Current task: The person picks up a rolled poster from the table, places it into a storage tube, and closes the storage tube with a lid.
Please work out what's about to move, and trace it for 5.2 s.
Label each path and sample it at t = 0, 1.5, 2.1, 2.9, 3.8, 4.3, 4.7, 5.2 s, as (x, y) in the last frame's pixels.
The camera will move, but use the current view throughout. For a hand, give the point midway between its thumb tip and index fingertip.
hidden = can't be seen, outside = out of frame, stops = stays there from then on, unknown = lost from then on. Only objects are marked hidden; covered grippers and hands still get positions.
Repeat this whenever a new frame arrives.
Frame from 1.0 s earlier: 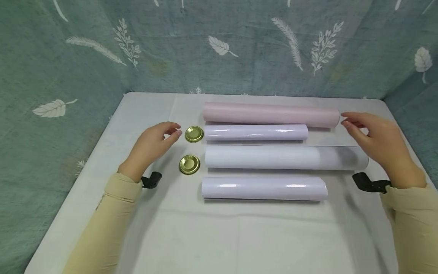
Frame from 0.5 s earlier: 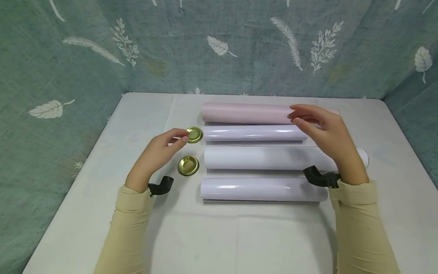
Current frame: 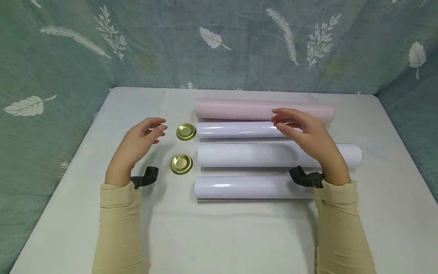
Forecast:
glossy lavender rolled poster: (258, 187) (258, 187) (258, 187) (253, 191) (253, 183) (249, 178) (241, 175) (230, 167)
white storage tube: (279, 155) (279, 155) (281, 156) (289, 154) (291, 153) stops
left hand: (159, 125) (200, 164) (205, 176) (221, 187) (211, 179) (203, 167) (193, 159) (182, 139)
right hand: (267, 120) (233, 145) (232, 153) (239, 149) (240, 148) stops

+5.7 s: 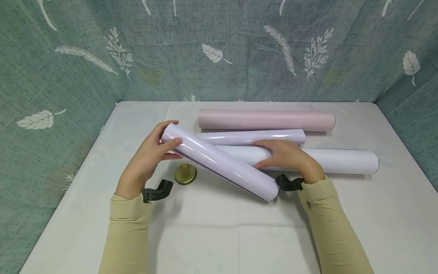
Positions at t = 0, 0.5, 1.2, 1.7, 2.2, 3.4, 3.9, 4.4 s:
glossy lavender rolled poster: (220, 163) (220, 166) (201, 158) (189, 149) (169, 140) hidden (153, 141) (153, 138)
left hand: (173, 131) (173, 134) (148, 126) (131, 125) (112, 123) unknown

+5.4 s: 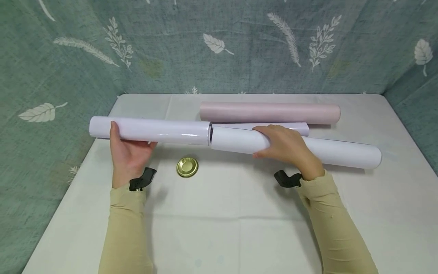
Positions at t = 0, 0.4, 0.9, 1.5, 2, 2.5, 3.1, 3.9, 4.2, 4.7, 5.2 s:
glossy lavender rolled poster: (150, 130) (155, 129) (158, 123) (158, 125) (160, 126) (162, 129) (167, 133) (169, 137) (170, 137) stops
left hand: (115, 122) (128, 123) (147, 124) (149, 125) (148, 124) (143, 121) (147, 124) (130, 125) (136, 126) (138, 128) (136, 126)
right hand: (244, 144) (245, 141) (247, 134) (245, 135) (244, 139) (241, 146) (240, 149) stops

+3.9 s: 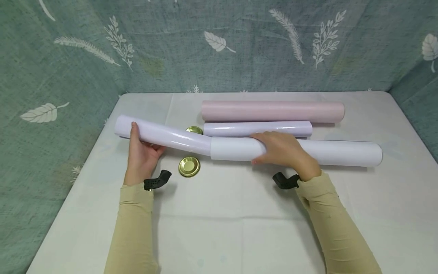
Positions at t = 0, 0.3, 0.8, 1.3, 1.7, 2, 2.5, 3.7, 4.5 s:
glossy lavender rolled poster: (170, 137) (172, 137) (176, 138) (175, 138) (175, 138) (176, 138) (180, 140) (183, 142) (183, 143)
left hand: (132, 125) (137, 126) (140, 128) (137, 125) (140, 127) (135, 128) (137, 130) (147, 131) (144, 131)

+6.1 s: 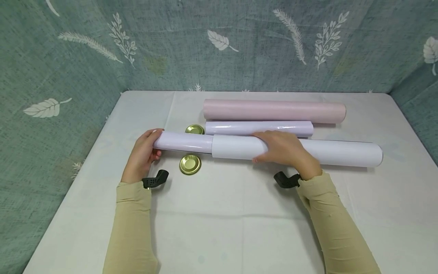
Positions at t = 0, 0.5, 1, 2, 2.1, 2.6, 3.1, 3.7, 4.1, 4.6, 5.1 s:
left hand: (154, 131) (156, 131) (156, 131) (159, 132) (159, 133) (159, 133) (160, 133) (161, 133) (163, 134) (165, 135) (168, 135)

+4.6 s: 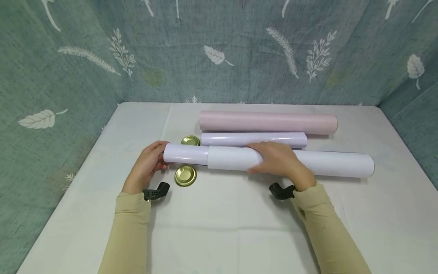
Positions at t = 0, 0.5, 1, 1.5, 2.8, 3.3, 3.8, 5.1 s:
glossy lavender rolled poster: (187, 155) (188, 155) (189, 155) (190, 156) (194, 157) stops
left hand: (161, 145) (164, 145) (165, 145) (167, 145) (177, 147) (179, 147) stops

